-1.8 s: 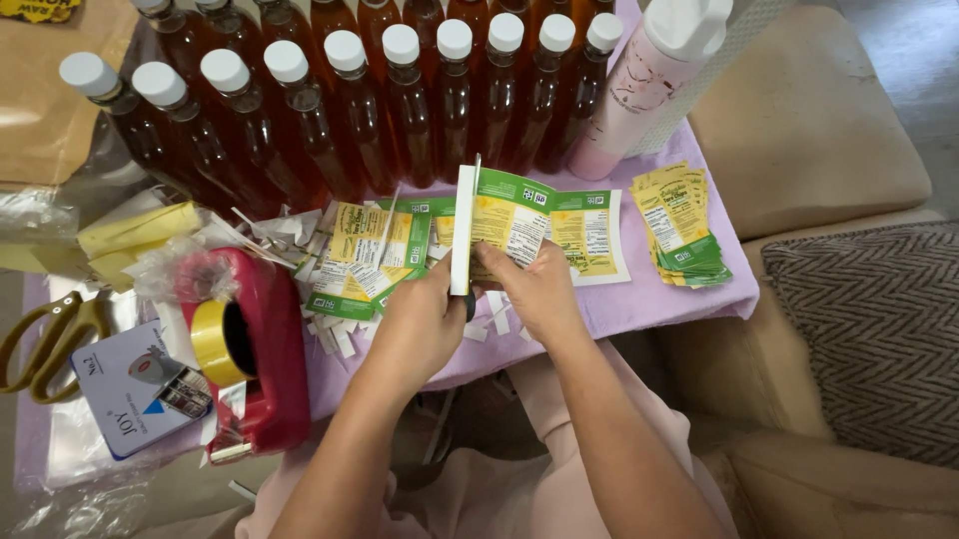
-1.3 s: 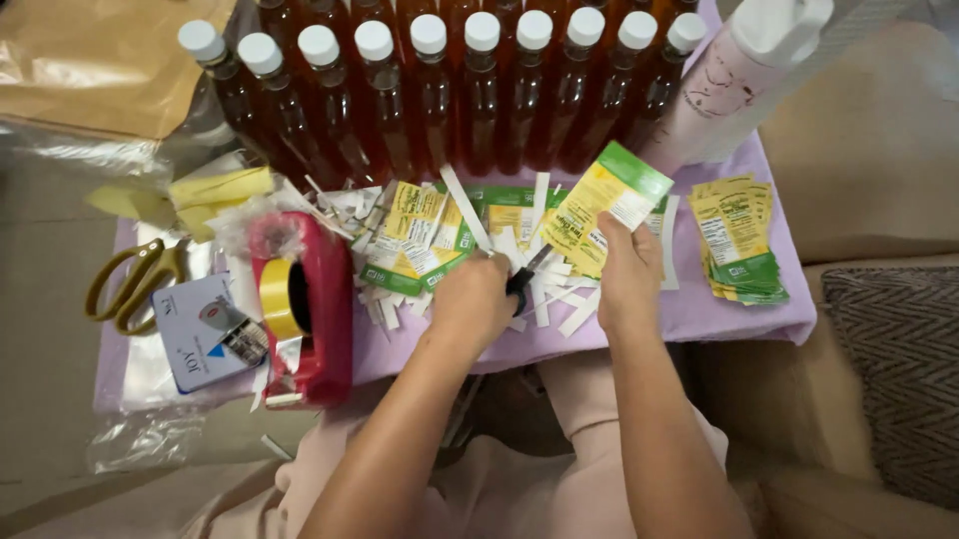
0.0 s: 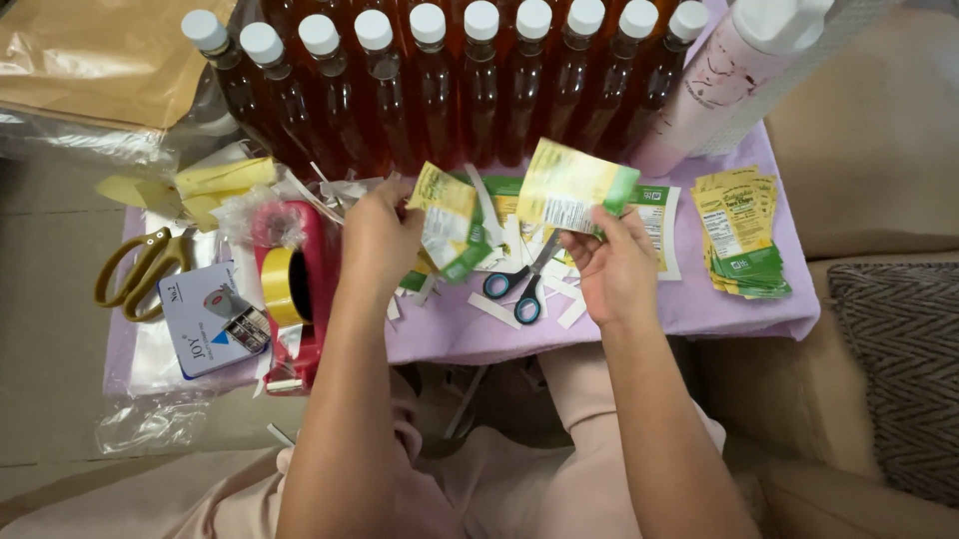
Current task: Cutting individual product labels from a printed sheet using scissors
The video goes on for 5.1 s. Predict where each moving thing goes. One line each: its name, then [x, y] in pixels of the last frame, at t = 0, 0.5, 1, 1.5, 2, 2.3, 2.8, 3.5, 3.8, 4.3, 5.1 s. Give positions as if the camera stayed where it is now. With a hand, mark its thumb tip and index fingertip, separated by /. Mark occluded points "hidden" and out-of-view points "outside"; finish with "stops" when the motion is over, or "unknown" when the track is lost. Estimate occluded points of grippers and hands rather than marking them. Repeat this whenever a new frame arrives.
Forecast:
small bunch of yellow-green labels: [575, 190] [480, 198] [440, 217] [500, 222] [538, 222] [527, 224] [500, 232] [482, 242] [482, 245] [607, 225] [767, 206]
yellow-green taro chips label: hidden hidden [370, 248] [420, 234] [431, 218] [494, 238] hidden hidden hidden hidden hidden
left hand: [422, 215]/[415, 196] [434, 216]/[432, 188] [445, 194]/[454, 162] [424, 261]/[392, 209] [408, 203]/[403, 202] [472, 218]/[467, 216] [444, 187]/[451, 161] [469, 223]/[473, 195] [472, 222]/[476, 207] [423, 203]/[422, 199] [508, 285]/[503, 272]
right hand: [600, 210]/[602, 202] [507, 244]/[555, 176] [483, 252]/[501, 251] [520, 231]/[523, 217] [534, 230]/[535, 220] [533, 229]/[546, 233] [493, 245]/[494, 236] [504, 241]/[506, 226] [501, 247]/[501, 229] [569, 248]/[597, 213] [703, 238]/[783, 214]

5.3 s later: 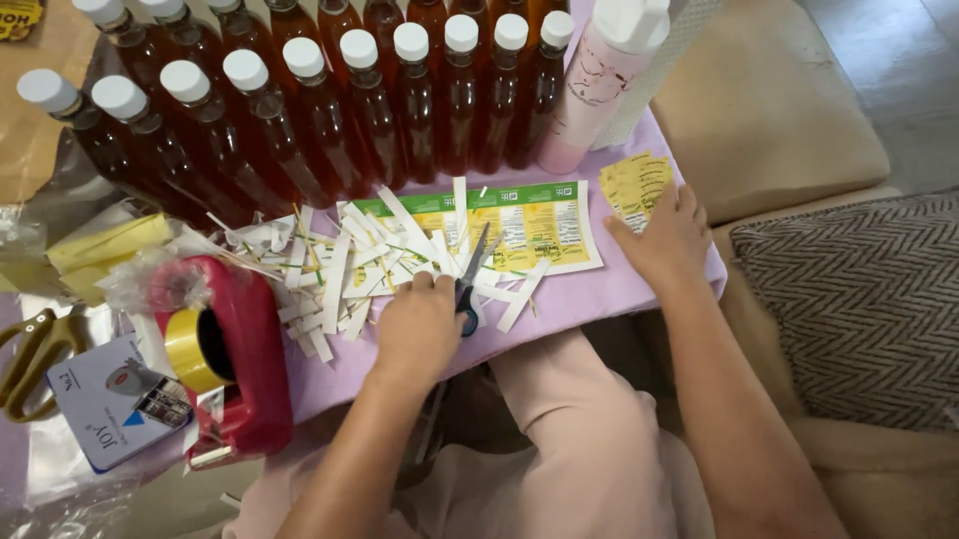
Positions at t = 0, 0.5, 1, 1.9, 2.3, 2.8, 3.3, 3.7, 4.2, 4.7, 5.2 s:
black-handled scissors: [468, 281] [463, 286] [378, 239] [270, 226] [442, 267] [446, 264] [446, 260] [445, 259] [443, 259] [443, 262] [430, 264]
small bunch of yellow-green labels: [637, 192] [591, 252] stops
long printed label sheet: [494, 229] [486, 245] [305, 274] [289, 335] hidden [409, 170] [484, 181] [488, 186] [503, 182] [497, 181] [518, 205]
left hand: [462, 321]/[442, 297] [462, 320]/[452, 296] [394, 287]/[377, 234] [331, 251]/[297, 213] [439, 321]/[425, 259] [455, 302]/[433, 248] [459, 298]/[432, 249] [454, 298]/[430, 250] [450, 302]/[433, 254] [437, 307]/[435, 261] [430, 301]/[422, 258]
right hand: [605, 221]/[672, 187] [540, 222]/[534, 188] [589, 163]/[578, 154] [448, 274]/[452, 256] [500, 172]/[521, 153] [496, 187]/[503, 170] [490, 186]/[499, 168] [485, 187]/[495, 168] [489, 188]/[496, 170] [493, 187]/[500, 168] [472, 221]/[485, 195]

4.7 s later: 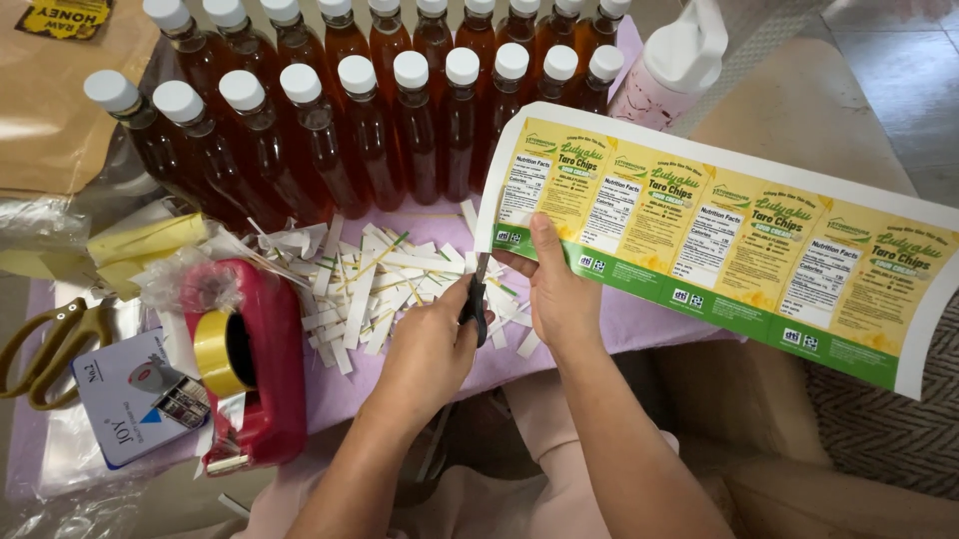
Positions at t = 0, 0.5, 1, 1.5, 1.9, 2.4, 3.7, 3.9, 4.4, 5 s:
black-handled scissors: [478, 281] [466, 283] [466, 287] [452, 293] [452, 297] [436, 267] [394, 261] [421, 274] [386, 238] [518, 298]
long printed label sheet: [713, 244] [695, 255] [694, 258] [679, 273] [682, 272] [664, 280] [653, 158] [657, 167] [608, 197] [640, 198]
left hand: [470, 327]/[471, 280] [465, 320]/[459, 276] [460, 321]/[458, 277] [469, 310]/[436, 233] [463, 310]/[434, 232] [460, 300]/[419, 227] [374, 253]/[413, 263] [458, 273]/[446, 258] [440, 265]/[408, 229] [516, 340]/[509, 285]
right hand: [540, 212]/[546, 192] [516, 243]/[527, 218] [511, 230]/[538, 202] [483, 244]/[517, 211] [480, 246]/[511, 218] [464, 262]/[487, 232] [491, 296]/[522, 256] [493, 282]/[526, 241] [540, 244]/[549, 230] [573, 211]/[591, 197]

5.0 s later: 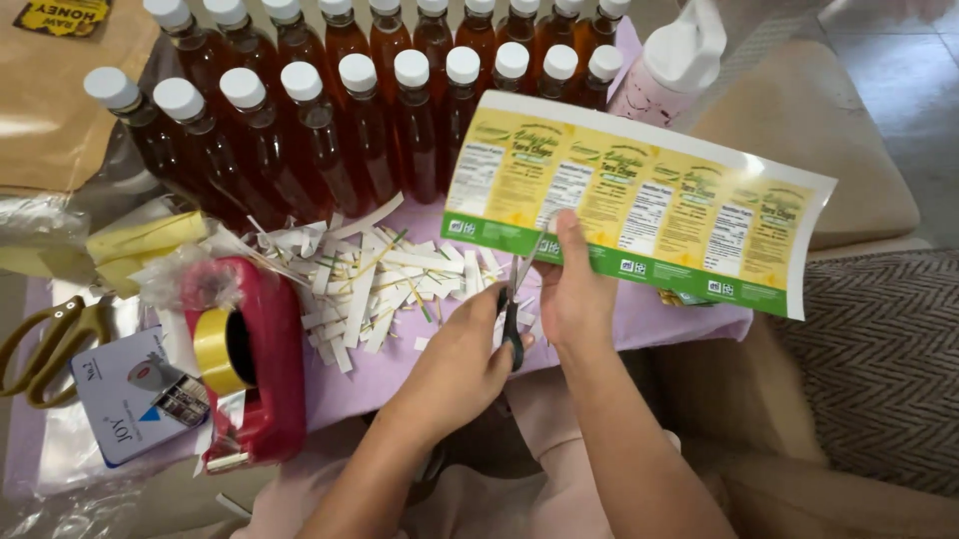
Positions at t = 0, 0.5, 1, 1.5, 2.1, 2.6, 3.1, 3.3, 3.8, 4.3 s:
black-handled scissors: [511, 301] [497, 293] [493, 296] [491, 291] [485, 301] [482, 304] [474, 310] [472, 310] [454, 265] [449, 267]
long printed label sheet: [632, 201] [614, 209] [613, 214] [619, 218] [607, 224] [601, 225] [583, 242] [582, 240] [564, 256] [609, 247]
left hand: [509, 343]/[502, 288] [497, 337]/[493, 279] [491, 341]/[487, 285] [494, 339]/[486, 298] [491, 328]/[478, 299] [480, 331]/[478, 310] [485, 314]/[478, 296] [476, 312]/[476, 293] [471, 305]/[471, 285] [472, 310]/[430, 231]
right hand: [566, 214]/[584, 199] [546, 219]/[565, 196] [542, 223]/[558, 199] [542, 224]/[559, 200] [535, 251]/[560, 228] [529, 249]/[561, 220] [498, 260]/[539, 223] [497, 258]/[536, 225] [476, 271]/[501, 239] [470, 263]/[488, 238]

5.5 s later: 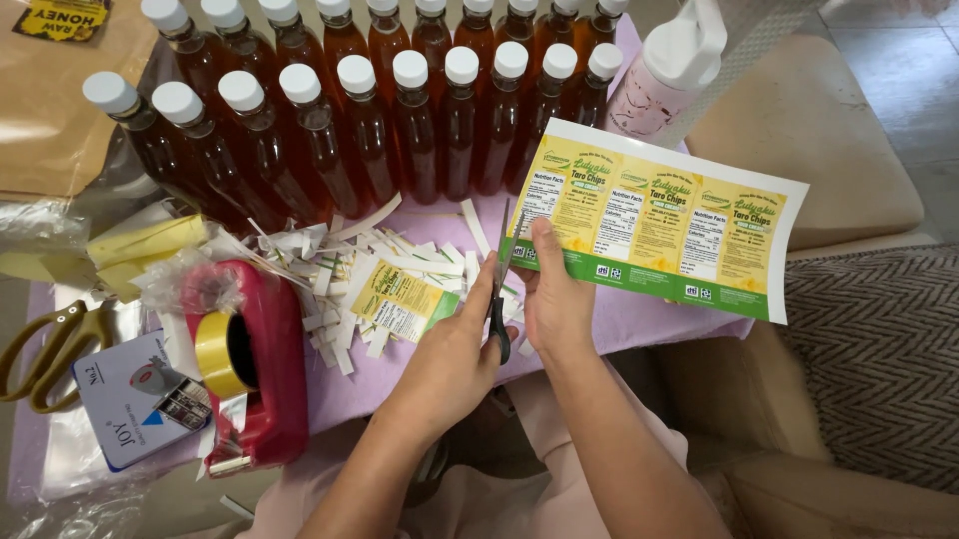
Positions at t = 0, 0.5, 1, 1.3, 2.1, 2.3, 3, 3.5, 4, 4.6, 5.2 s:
black-handled scissors: [498, 296] [495, 299] [493, 298] [495, 298] [482, 297] [474, 294] [468, 292] [448, 272] [404, 243] [465, 296] [502, 290]
long printed label sheet: [649, 219] [654, 225] [656, 225] [655, 226] [638, 232] [624, 242] [616, 240] [597, 250] [609, 239] [609, 185] [578, 200]
left hand: [508, 340]/[490, 261] [502, 337]/[486, 262] [495, 342]/[487, 265] [501, 341]/[490, 267] [491, 330]/[472, 253] [488, 318]/[460, 243] [477, 321]/[454, 242] [468, 317]/[436, 235] [427, 249]/[402, 233] [479, 320]/[477, 288] [503, 335]/[496, 282]
right hand: [540, 215]/[561, 197] [537, 217]/[562, 198] [535, 219]/[562, 197] [534, 222]/[564, 199] [507, 238]/[549, 211] [490, 255]/[533, 223] [484, 248]/[522, 215] [466, 254]/[475, 254] [489, 258]/[527, 232] [590, 203]/[593, 208] [560, 220]/[576, 199]

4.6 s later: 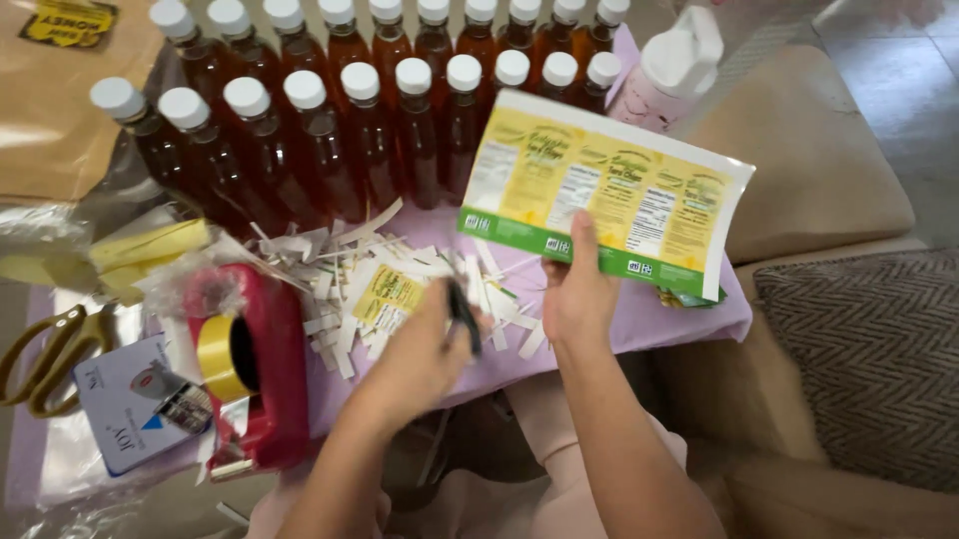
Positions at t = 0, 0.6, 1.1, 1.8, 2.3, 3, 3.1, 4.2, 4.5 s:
black-handled scissors: [460, 304] [497, 298] [496, 299] [492, 302] [489, 307] [477, 314] [479, 315] [469, 320] [457, 275]
long printed label sheet: [602, 195] [572, 209] [570, 214] [573, 220] [568, 216] [552, 228] [550, 227] [524, 248] [504, 258]
left hand: [474, 328]/[472, 297] [498, 343]/[490, 290] [494, 346]/[487, 290] [498, 345]/[490, 305] [493, 341]/[485, 317] [474, 334]/[474, 317] [478, 333]/[475, 317] [472, 314]/[468, 292] [464, 308]/[467, 295]
right hand: [583, 212]/[587, 217] [554, 229]/[569, 208] [549, 227]/[567, 204] [548, 226]/[567, 201] [546, 241]/[568, 223] [529, 249]/[559, 226] [522, 260]/[553, 235] [496, 261]/[527, 226] [483, 286]/[506, 257]

